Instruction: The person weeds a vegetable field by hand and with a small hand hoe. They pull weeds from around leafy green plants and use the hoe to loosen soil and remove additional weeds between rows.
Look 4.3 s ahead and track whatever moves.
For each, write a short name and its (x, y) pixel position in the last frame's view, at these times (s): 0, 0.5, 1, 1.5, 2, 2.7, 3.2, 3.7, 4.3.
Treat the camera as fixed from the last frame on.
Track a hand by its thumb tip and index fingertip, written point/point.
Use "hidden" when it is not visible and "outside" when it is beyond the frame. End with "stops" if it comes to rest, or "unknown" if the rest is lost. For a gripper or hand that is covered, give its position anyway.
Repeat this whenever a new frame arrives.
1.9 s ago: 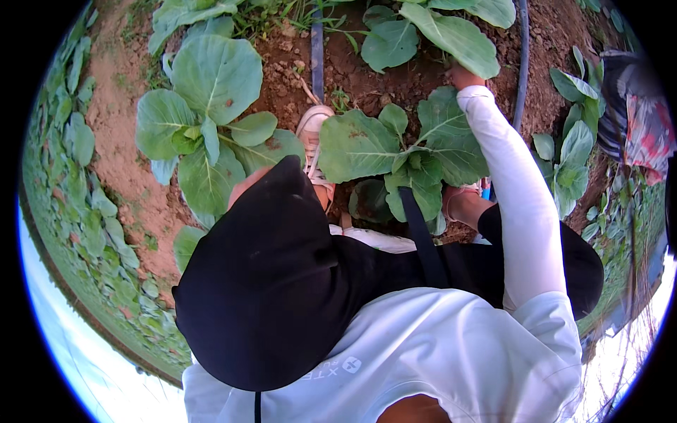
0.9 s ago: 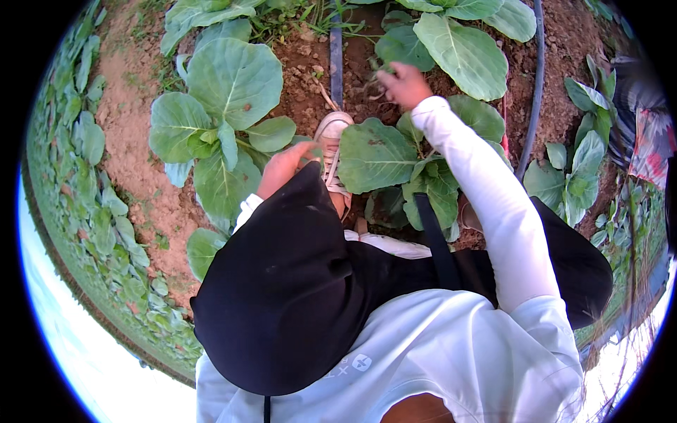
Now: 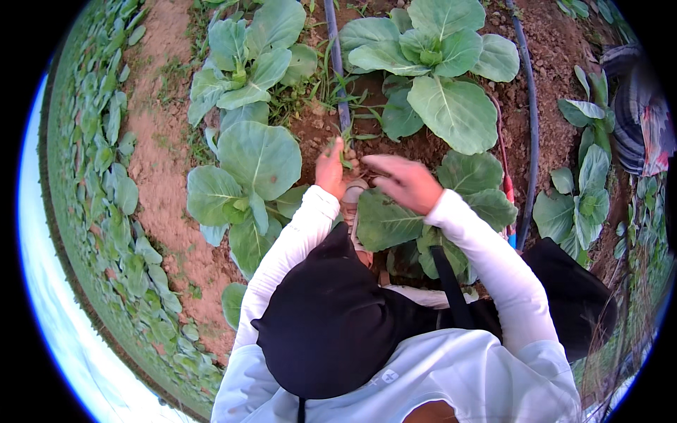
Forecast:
small hand hoe with red and blue handle: (508, 185) (507, 185) (528, 172) (548, 150) (552, 159) (546, 161) (540, 169) (537, 175) (536, 177)
bunch of green grassy weeds: (346, 150) (317, 85) (340, 87) (331, 87) (304, 101) (324, 121) (295, 99) (291, 106) (274, 112)
left hand: (341, 139)/(348, 144) (331, 107)/(317, 90) (341, 107)/(335, 89) (332, 99)/(325, 98) (311, 115)/(308, 119) (330, 146)/(318, 135) (282, 114)/(275, 100) (280, 123)/(274, 124) (278, 131)/(268, 136)
right hand: (384, 178)/(379, 165) (508, 203)/(519, 190) (525, 188)/(532, 185) (547, 166)/(548, 173) (557, 181)/(563, 178) (560, 197)/(558, 167) (552, 201)/(555, 176) (546, 205)/(550, 182) (542, 205)/(546, 181)

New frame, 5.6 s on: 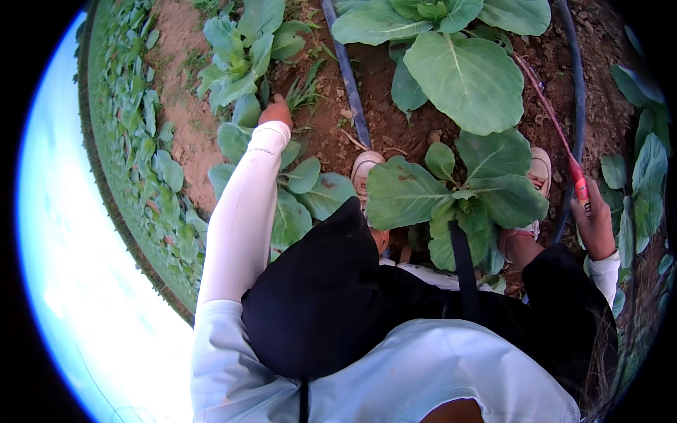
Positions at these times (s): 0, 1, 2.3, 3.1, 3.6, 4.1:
small hand hoe with red and blue handle: (575, 170) (568, 176) (563, 111) (538, 107) outside outside
bunch of green grassy weeds: (303, 93) (370, 60) (495, 23) (450, 32) (450, 35) (449, 42)
left hand: (281, 111)/(279, 100) (360, 68)/(358, 71) (460, 9)/outside (418, 43)/outside (416, 51)/outside (415, 57)/(402, 2)
right hand: (577, 204)/(584, 177) (566, 210)/(576, 188) (559, 167)/(560, 165) (542, 168)/(544, 164) (508, 56)/(510, 57) outside/(513, 2)

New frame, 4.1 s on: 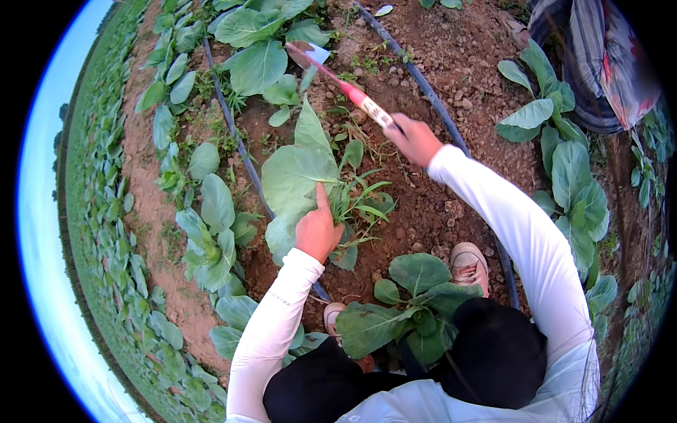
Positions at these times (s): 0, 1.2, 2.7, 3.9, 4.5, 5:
small hand hoe with red and blue handle: (353, 94) (416, 117) (413, 117) (471, 148) (468, 158) (467, 157)
bunch of green grassy weeds: (358, 203) (357, 203) (359, 205) (419, 120) (395, 127) (410, 122)
left hand: (337, 226)/(314, 184) (338, 226)/(315, 183) (342, 226)/(322, 179) (406, 131)/(405, 113) (382, 152)/(372, 131) (401, 140)/(390, 129)
right hand: (393, 137)/(397, 134) (439, 163)/(444, 158) (443, 168)/(445, 163) (491, 217)/(488, 202) (488, 227)/(489, 209) (486, 227)/(487, 208)

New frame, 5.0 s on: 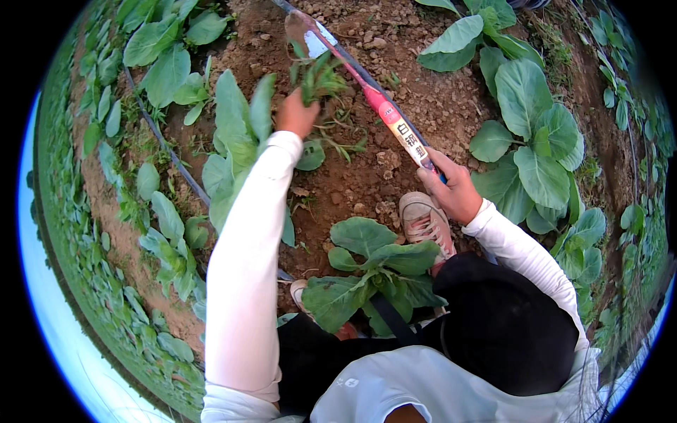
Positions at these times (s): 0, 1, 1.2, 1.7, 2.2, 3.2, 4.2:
small hand hoe with red and blue handle: (380, 103) (385, 139) (392, 113) (394, 38) (112, 215) (194, 330) (195, 304)
bunch of green grassy weeds: (319, 80) (224, 251) (165, 358) (265, 403) hidden hidden hidden
left hand: (313, 102)/(301, 94) (220, 283)/(212, 257) (185, 368)/(177, 359) (283, 407)/(276, 406) (233, 371)/(228, 362) (216, 335)/(221, 334) (213, 314)/(223, 314)
right hand: (419, 177)/(419, 154) (426, 186)/(425, 172) (437, 158)/(433, 148) (452, 74)/(449, 69) (183, 250)/(158, 213) (280, 317)/(268, 308) (291, 308)/(284, 300)

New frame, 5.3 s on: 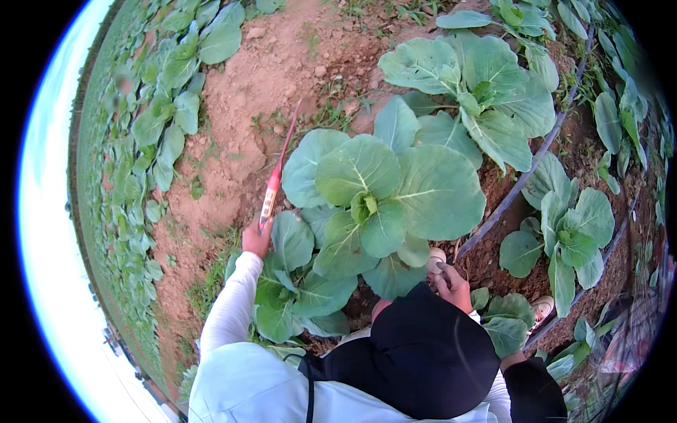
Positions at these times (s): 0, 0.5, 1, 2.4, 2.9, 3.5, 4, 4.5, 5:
small hand hoe with red and blue handle: (275, 180) (286, 161) (283, 147) (238, 228) (263, 169) (267, 121) (302, 193) (302, 135) (249, 238)
left hand: (272, 216)/(266, 219) (280, 195)/(272, 202) (269, 189)/(258, 192) (236, 262)/(233, 264) (256, 205)/(247, 208) (268, 172)/(265, 174) (287, 242)/(285, 253) (289, 183)/(284, 187) (249, 279)/(246, 285)
right hand: (439, 277)/(440, 266) (448, 274)/(449, 262) (441, 281)/(443, 268) (445, 285)/(447, 273) (448, 285)/(450, 271) (437, 284)/(439, 272) (443, 279)/(444, 268) (389, 207)/(389, 166) (396, 233)/(397, 213)

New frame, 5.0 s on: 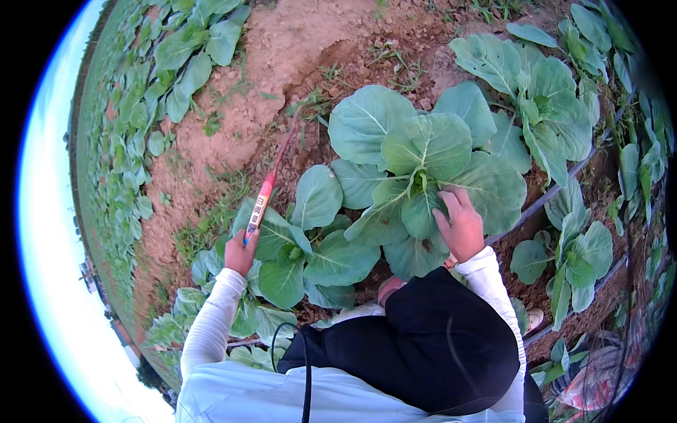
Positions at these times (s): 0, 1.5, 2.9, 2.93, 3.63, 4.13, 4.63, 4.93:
small hand hoe with red and blue handle: (268, 185) (276, 153) (334, 79) (345, 74) (369, 98) (290, 130) (445, 41) (435, 96)
left hand: (259, 230)/(252, 236) (268, 198)/(260, 203) (326, 130)/(320, 142) (333, 123)/(324, 133) (339, 145)/(334, 155) (275, 194)/(276, 206) (431, 80)/(419, 91) (409, 139)/(399, 148)
right hand: (438, 213)/(444, 194) (437, 218)/(439, 209) (435, 218)/(438, 208) (434, 218)/(438, 208) (432, 220)/(435, 211) (448, 183)/(458, 167) (434, 205)/(442, 195) (428, 221)/(434, 201)

